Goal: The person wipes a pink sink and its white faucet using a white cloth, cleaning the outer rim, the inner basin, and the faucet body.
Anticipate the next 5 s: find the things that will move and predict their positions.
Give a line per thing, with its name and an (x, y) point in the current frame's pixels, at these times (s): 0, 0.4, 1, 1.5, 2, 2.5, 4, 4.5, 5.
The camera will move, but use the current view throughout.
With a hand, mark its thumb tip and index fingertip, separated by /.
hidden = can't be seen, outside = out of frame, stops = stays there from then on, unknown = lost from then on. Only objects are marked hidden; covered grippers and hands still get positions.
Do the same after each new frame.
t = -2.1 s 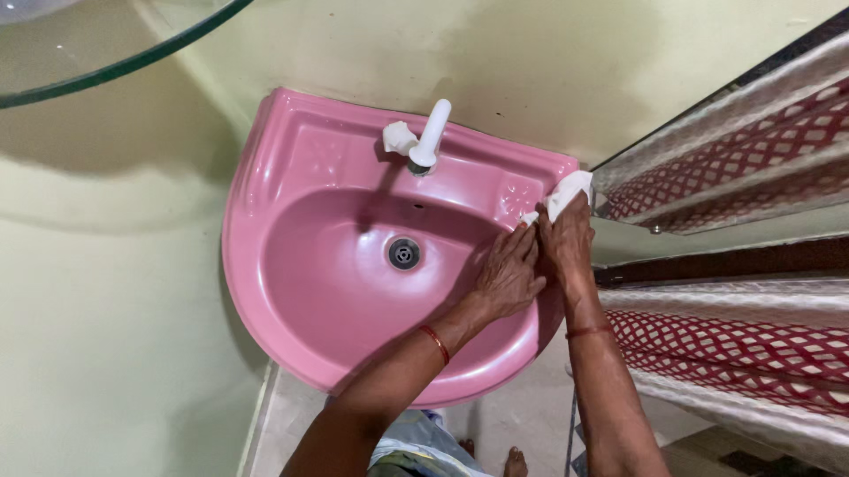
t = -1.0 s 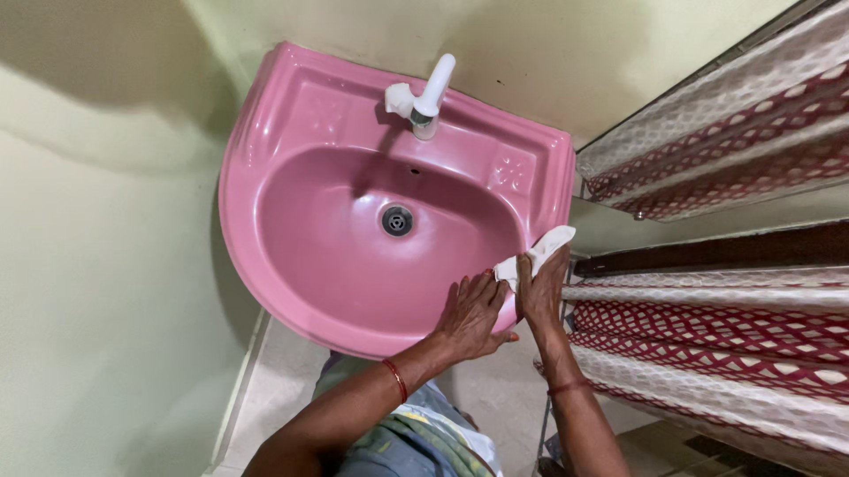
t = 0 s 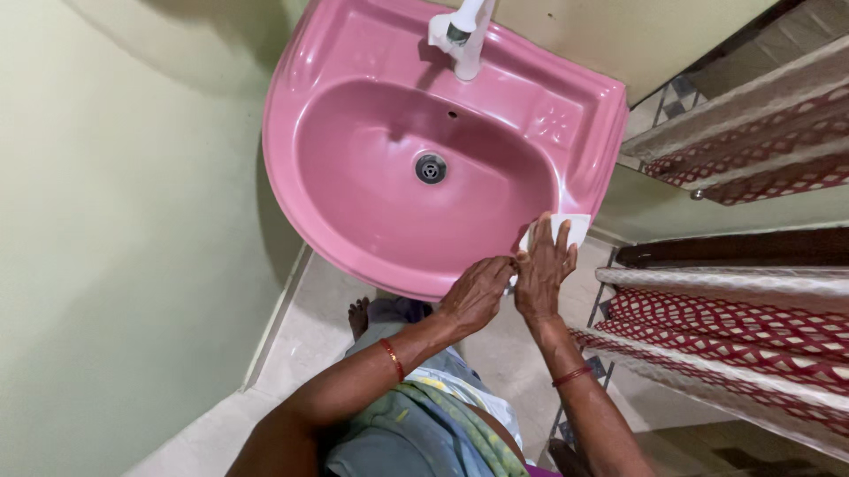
white cloth: (550, 237) (491, 275) (329, 280) (278, 236) (288, 222) (290, 121) (284, 94) (276, 153) (344, 105)
left hand: (494, 286)/(514, 269) (432, 306)/(445, 290) (331, 305)/(313, 261) (265, 279)/(242, 249) (309, 216)/(244, 203) (292, 118)/(240, 88) (290, 91)/(238, 59) (273, 159)/(256, 125) (269, 148)/(270, 122)
right hand: (522, 253)/(546, 219) (484, 279)/(490, 253) (335, 294)/(340, 265) (273, 248)/(294, 213) (348, 270)/(364, 234) (353, 278)/(366, 262) (369, 263)/(387, 247) (349, 255)/(360, 222) (367, 109)/(373, 90)

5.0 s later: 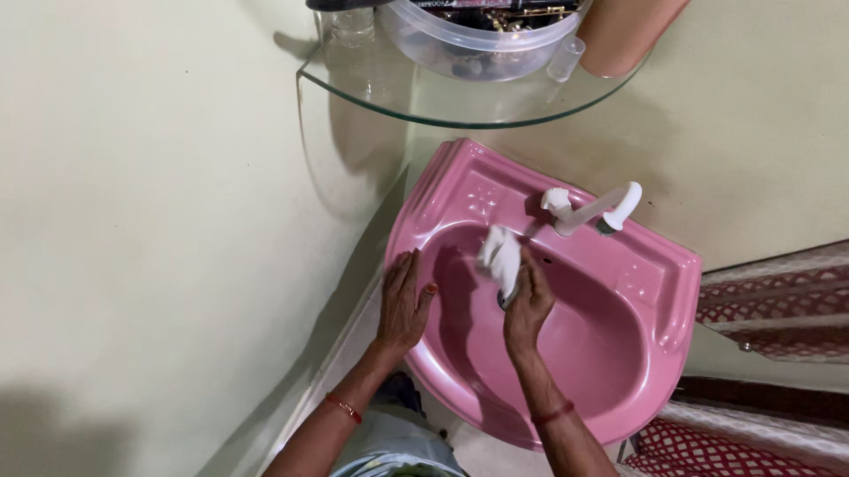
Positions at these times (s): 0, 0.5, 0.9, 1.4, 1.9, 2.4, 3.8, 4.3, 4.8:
white cloth: (500, 258) (483, 187) (523, 203) (484, 186) (530, 209) (630, 263) (609, 281) (573, 253) (497, 211)
right hand: (524, 269)/(526, 251) (451, 211)/(469, 196) (508, 226)/(537, 201) (471, 205)/(482, 187) (516, 218)/(533, 206) (604, 258)/(611, 245) (600, 295)/(602, 277) (549, 266)/(559, 244) (484, 232)/(494, 206)

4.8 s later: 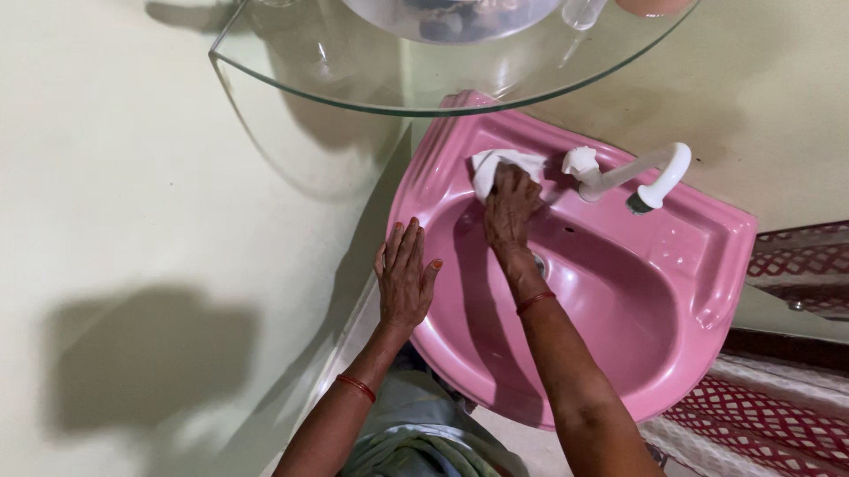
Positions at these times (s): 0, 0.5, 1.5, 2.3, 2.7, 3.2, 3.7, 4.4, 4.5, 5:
white cloth: (505, 171) (463, 209) (593, 226) (581, 194) (586, 200) (544, 178) (701, 268) (571, 399) (599, 376) (498, 368)
left hand: (437, 263)/(419, 229) (434, 263)/(414, 225) (437, 260)/(412, 222) (530, 226)/(551, 201) (535, 234)/(545, 219) (509, 225)/(516, 189) (634, 288)/(665, 258) (613, 432)/(609, 409) outside outside
right hand: (491, 195)/(502, 165) (457, 219)/(463, 202) (582, 232)/(589, 211) (555, 215)/(565, 190) (555, 222)/(566, 197) (521, 216)/(521, 184) (669, 286)/(680, 259) (560, 392)/(566, 379) (587, 377)/(597, 369) (495, 387)/(488, 374)

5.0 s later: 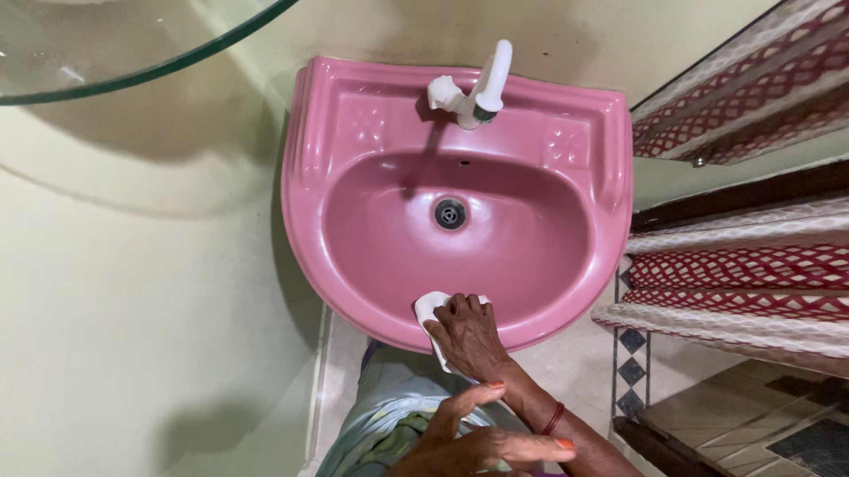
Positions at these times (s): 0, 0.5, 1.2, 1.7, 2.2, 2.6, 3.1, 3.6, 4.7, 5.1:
white cloth: (440, 317) (403, 303) (343, 236) (323, 201) (313, 216) (304, 241) (328, 277) (422, 334) (575, 298) (613, 213)
left hand: outside/(551, 475) (358, 258)/(320, 221) (310, 271)/(285, 223) (317, 274)/(283, 224) (301, 233)/(277, 210) (286, 261)/(267, 238) (296, 287)/(281, 266) (435, 357)/(399, 314) (465, 312)/(435, 269) (462, 307)/(441, 269)
right hand: (443, 335)/(434, 326) (388, 338)/(399, 292) (330, 271)/(348, 234) (316, 241)/(324, 195) (320, 287)/(301, 235) (324, 299)/(293, 265) (322, 309)/(309, 267) (427, 359)/(419, 317) (531, 304)/(585, 281) (590, 220)/(634, 197)

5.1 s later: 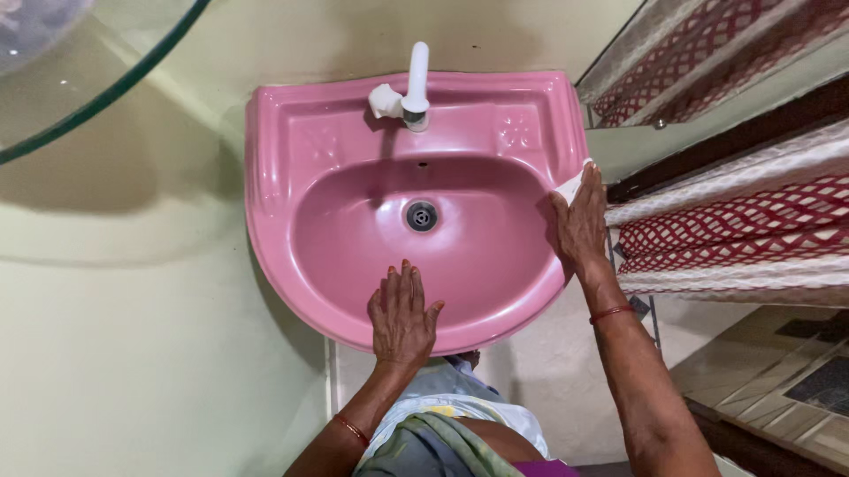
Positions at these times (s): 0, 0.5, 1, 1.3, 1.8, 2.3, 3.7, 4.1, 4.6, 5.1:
white cloth: (574, 188) (571, 151) (569, 134) (569, 107) (577, 137) (589, 105) (488, 125) (455, 147) (407, 144) (326, 146)
left hand: (439, 303)/(413, 269) (440, 300)/(413, 266) (422, 289)/(396, 259) (422, 289)/(399, 262) (425, 288)/(403, 263) stops
right hand: (552, 198)/(593, 169) (545, 146)/(586, 118) (549, 147)/(585, 112) (551, 118)/(584, 85) (553, 143)/(590, 114) (579, 107)/(588, 103) (443, 144)/(452, 102) (411, 150)/(426, 114) (382, 148)/(372, 112) (286, 147)/(274, 101)

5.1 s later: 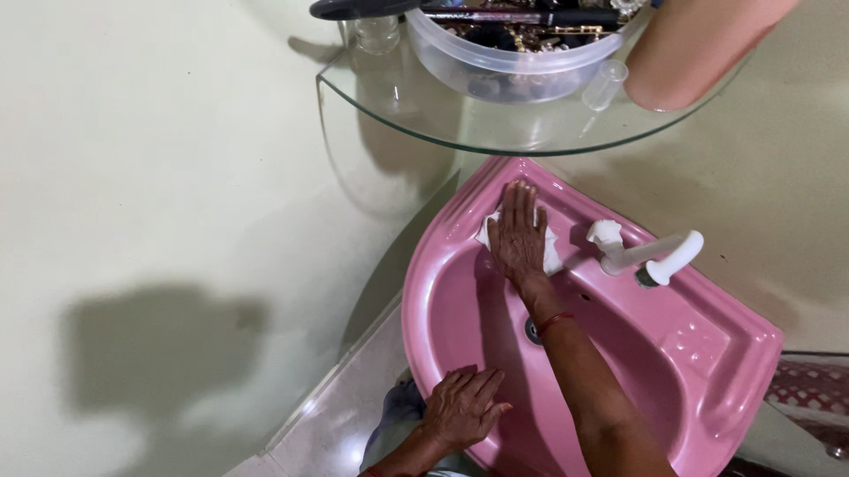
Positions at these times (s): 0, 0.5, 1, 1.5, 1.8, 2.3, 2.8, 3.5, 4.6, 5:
white cloth: (520, 240) (499, 250) (478, 249) (452, 313) (455, 267) (519, 199) (519, 172) (442, 263) (423, 310) (401, 300)
left hand: (506, 406)/(496, 371) (501, 407)/(495, 373) (508, 424)/(482, 354) (438, 336)/(427, 302) (455, 279)/(436, 247) (510, 182)/(490, 152) (524, 178)/(494, 162) (446, 274)/(423, 241) (426, 312)/(392, 287) (391, 309)/(384, 289)
right hand: (494, 217)/(516, 185) (476, 234)/(492, 205) (472, 237)/(485, 216) (454, 327)/(462, 293) (484, 425)/(502, 393) (487, 433)/(496, 404) (486, 426)/(495, 406) (471, 425)/(480, 407) (466, 417)/(484, 392) (393, 339)/(404, 301)

